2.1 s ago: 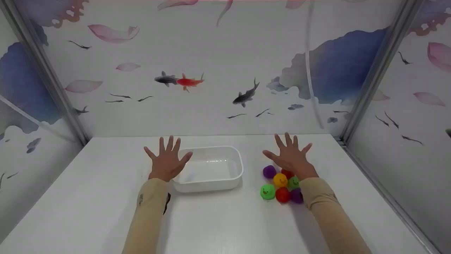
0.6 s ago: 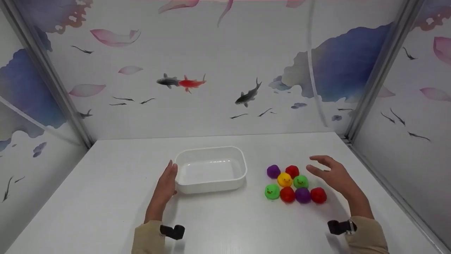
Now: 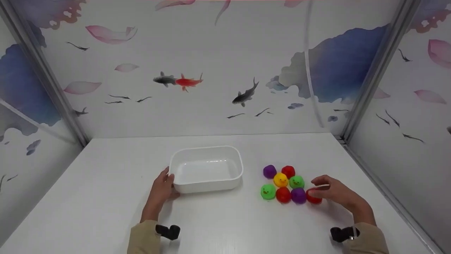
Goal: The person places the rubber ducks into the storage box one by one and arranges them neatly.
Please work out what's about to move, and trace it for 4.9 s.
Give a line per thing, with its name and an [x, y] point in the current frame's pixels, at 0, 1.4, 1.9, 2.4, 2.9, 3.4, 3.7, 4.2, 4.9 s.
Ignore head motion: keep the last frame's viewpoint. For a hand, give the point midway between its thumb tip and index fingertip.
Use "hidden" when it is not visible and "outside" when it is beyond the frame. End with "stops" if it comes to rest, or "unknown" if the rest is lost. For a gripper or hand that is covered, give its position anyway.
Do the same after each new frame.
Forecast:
red rubber duck: [314, 196] [297, 166] [262, 150] [228, 147] [201, 151] [187, 162] stops
right hand: [313, 187] [298, 163] [265, 146] [231, 145] [204, 149] [191, 159] [191, 162] [189, 165] [195, 149]

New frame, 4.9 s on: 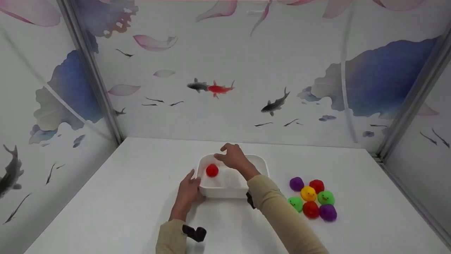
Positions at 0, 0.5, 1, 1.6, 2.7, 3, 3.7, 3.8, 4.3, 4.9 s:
green rubber duck: [326, 198] [326, 198] [326, 198] [326, 198] [326, 198] [326, 198] [323, 188] [320, 186] [302, 174] [276, 156]
right hand: [222, 155] [239, 155] [275, 163] [318, 173] [328, 193] [327, 195] [324, 186] [321, 184] [303, 172] [278, 154]

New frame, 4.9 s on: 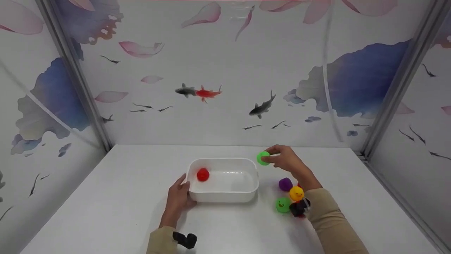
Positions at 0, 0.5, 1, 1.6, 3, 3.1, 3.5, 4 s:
green rubber duck: [264, 158] [244, 155] [228, 157] [217, 168] [216, 174] stops
right hand: [266, 156] [247, 153] [232, 155] [221, 167] [220, 168] [220, 166] [229, 163] [266, 155]

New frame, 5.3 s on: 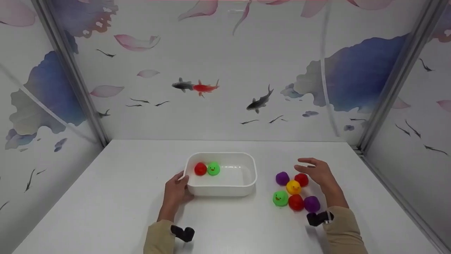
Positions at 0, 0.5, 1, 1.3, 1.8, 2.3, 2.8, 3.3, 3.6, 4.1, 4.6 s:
red rubber duck: [302, 180] [302, 180] [302, 180] [302, 180] [304, 179] [297, 169] [283, 161] [257, 158] [246, 157] [233, 159] [228, 165]
right hand: [299, 163] [300, 169] [303, 174] [303, 175] [305, 176] [298, 165] [284, 157] [258, 155] [246, 154] [234, 157] [230, 163]

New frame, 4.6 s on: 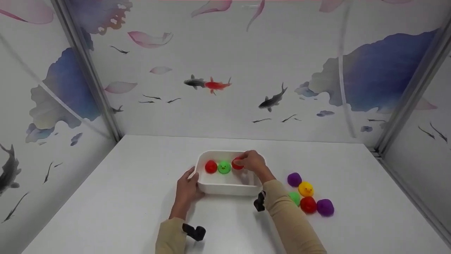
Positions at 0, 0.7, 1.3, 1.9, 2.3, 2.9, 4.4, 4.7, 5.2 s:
purple rubber duck: [295, 179] [295, 179] [295, 179] [295, 179] [295, 179] [295, 179] [294, 180] [292, 175] [281, 161]
right hand: [240, 162] [239, 166] [244, 158] [277, 154] [294, 153] [298, 165] [298, 177] [296, 173] [283, 159]

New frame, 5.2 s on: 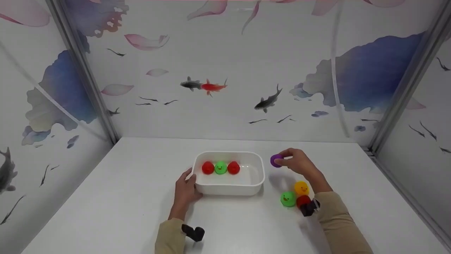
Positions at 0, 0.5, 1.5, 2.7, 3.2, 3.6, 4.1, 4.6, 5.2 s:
purple rubber duck: [277, 161] [260, 154] [246, 166] stops
right hand: [279, 159] [263, 154] [250, 165] [264, 158] [292, 160] [303, 169] [307, 182] [306, 186] [304, 185]

